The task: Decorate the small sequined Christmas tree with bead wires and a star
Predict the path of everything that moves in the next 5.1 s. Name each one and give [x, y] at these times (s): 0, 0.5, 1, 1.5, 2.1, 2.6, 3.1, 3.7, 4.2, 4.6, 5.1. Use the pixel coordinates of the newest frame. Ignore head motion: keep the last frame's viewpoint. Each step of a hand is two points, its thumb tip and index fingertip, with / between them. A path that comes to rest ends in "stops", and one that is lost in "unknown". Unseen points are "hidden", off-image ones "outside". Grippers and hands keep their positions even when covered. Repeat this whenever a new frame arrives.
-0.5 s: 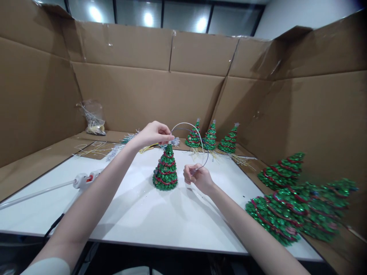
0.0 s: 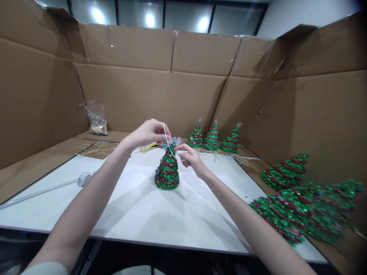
small green sequined Christmas tree: [167, 171] [168, 171] [168, 172] [164, 178] [165, 187] [166, 182] [167, 178] [167, 189] [165, 182] stops
clear star topper with white wire: [166, 136] [157, 145] [149, 153] [140, 174] [124, 218] [122, 236] [121, 246] [129, 244] [112, 235] [147, 236] [145, 208]
left hand: [171, 139]/[170, 140] [171, 137]/[169, 139] [176, 139]/[175, 141] [174, 149]/[173, 151] [165, 177]/[171, 177] [162, 187]/[168, 187] [161, 193]/[171, 193] [156, 186]/[175, 184] [165, 184]/[172, 173] [162, 188]/[157, 191] [136, 213]/[135, 220]
right hand: [179, 154]/[176, 151] [171, 155]/[170, 152] [172, 157]/[173, 156] [174, 169]/[170, 161] [174, 190]/[165, 173] [173, 195]/[163, 177] [172, 194]/[162, 177] [170, 191]/[163, 179] [171, 186]/[164, 172] [170, 183]/[165, 170] [174, 178]/[170, 166]

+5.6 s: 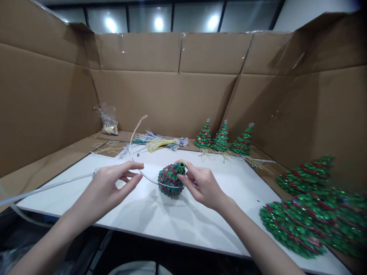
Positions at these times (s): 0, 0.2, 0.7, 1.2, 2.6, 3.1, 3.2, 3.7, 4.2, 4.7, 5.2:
small green sequined Christmas tree: [171, 180] [171, 179] [171, 179] [171, 178] [174, 182] [175, 186] [175, 186] [175, 181] [172, 179] stops
clear star topper with white wire: [135, 165] [143, 158] [143, 148] [150, 172] [169, 186] [173, 189] [173, 189] [169, 188] [157, 184] [156, 171] [167, 180]
left hand: [142, 178]/[144, 170] [144, 158]/[145, 152] [139, 120]/[139, 109] [169, 154]/[169, 158] [176, 158]/[188, 162] [177, 165]/[195, 164] [177, 166]/[196, 163] [178, 165]/[187, 160] [167, 157]/[171, 161] [174, 167]/[178, 161] [174, 153]/[176, 160]

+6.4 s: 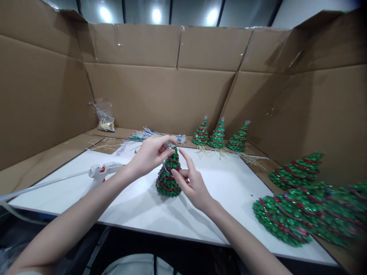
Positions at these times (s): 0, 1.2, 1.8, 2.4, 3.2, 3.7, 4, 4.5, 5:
small green sequined Christmas tree: [169, 176] [169, 177] [171, 181] [174, 181] [173, 181] [174, 183] [175, 183] [178, 175] [191, 158]
clear star topper with white wire: [166, 168] [158, 117] [166, 112] [179, 129] [183, 137] [183, 138] [183, 139] [192, 127] [205, 108]
left hand: [173, 150]/[177, 147] [167, 121]/[169, 126] [178, 118]/[177, 124] [185, 138]/[186, 138] [185, 139]/[181, 140] [182, 139]/[180, 139] [182, 140]/[182, 140] [177, 133]/[181, 117] [165, 147]/[167, 136]
right hand: [175, 171]/[179, 149] [166, 158]/[168, 155] [167, 155]/[172, 159] [169, 152]/[166, 151] [170, 153]/[166, 152] [170, 154]/[170, 156] [171, 155]/[169, 158] [180, 143]/[179, 147] [193, 121]/[192, 129]

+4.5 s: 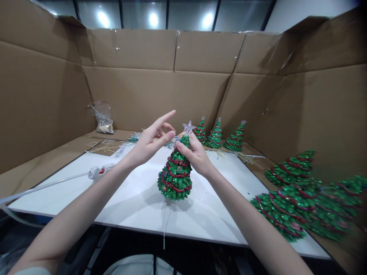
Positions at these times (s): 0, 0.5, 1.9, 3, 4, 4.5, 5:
small green sequined Christmas tree: [176, 174] [188, 158] [187, 164] [172, 178] [167, 179] stops
clear star topper with white wire: [189, 128] [200, 109] [199, 123] [179, 143] [174, 145] stops
left hand: [174, 134]/[177, 118] [163, 148]/[165, 137] [190, 223]/[207, 213] [178, 142]/[185, 141] [175, 144]/[179, 146] stops
right hand: [177, 143]/[176, 148] [189, 122]/[189, 130] [190, 133]/[189, 141] [171, 162]/[169, 151] [172, 166]/[166, 155] [171, 166]/[164, 155] [169, 168]/[162, 152]

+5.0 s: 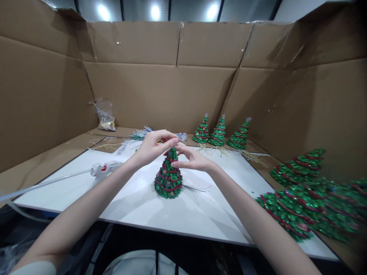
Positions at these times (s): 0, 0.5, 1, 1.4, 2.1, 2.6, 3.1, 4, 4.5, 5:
clear star topper with white wire: [175, 143] [176, 142] [173, 142] [172, 143] [174, 138] [174, 136] stops
white hot glue gun: [102, 170] [102, 170] [102, 170] [102, 170] [108, 169] [133, 144] [138, 144] stops
left hand: [179, 140]/[180, 143] [178, 141]/[179, 143] [168, 141]/[173, 134] [124, 206]/[133, 211] [111, 177]/[111, 176] [136, 157]/[140, 165] [138, 157]/[142, 163] [140, 158]/[139, 167] stops
right hand: [172, 165]/[164, 150] [171, 165]/[167, 154] [175, 141]/[166, 142] [169, 139]/[162, 144] [171, 133]/[164, 139] [169, 131]/[171, 139] stops

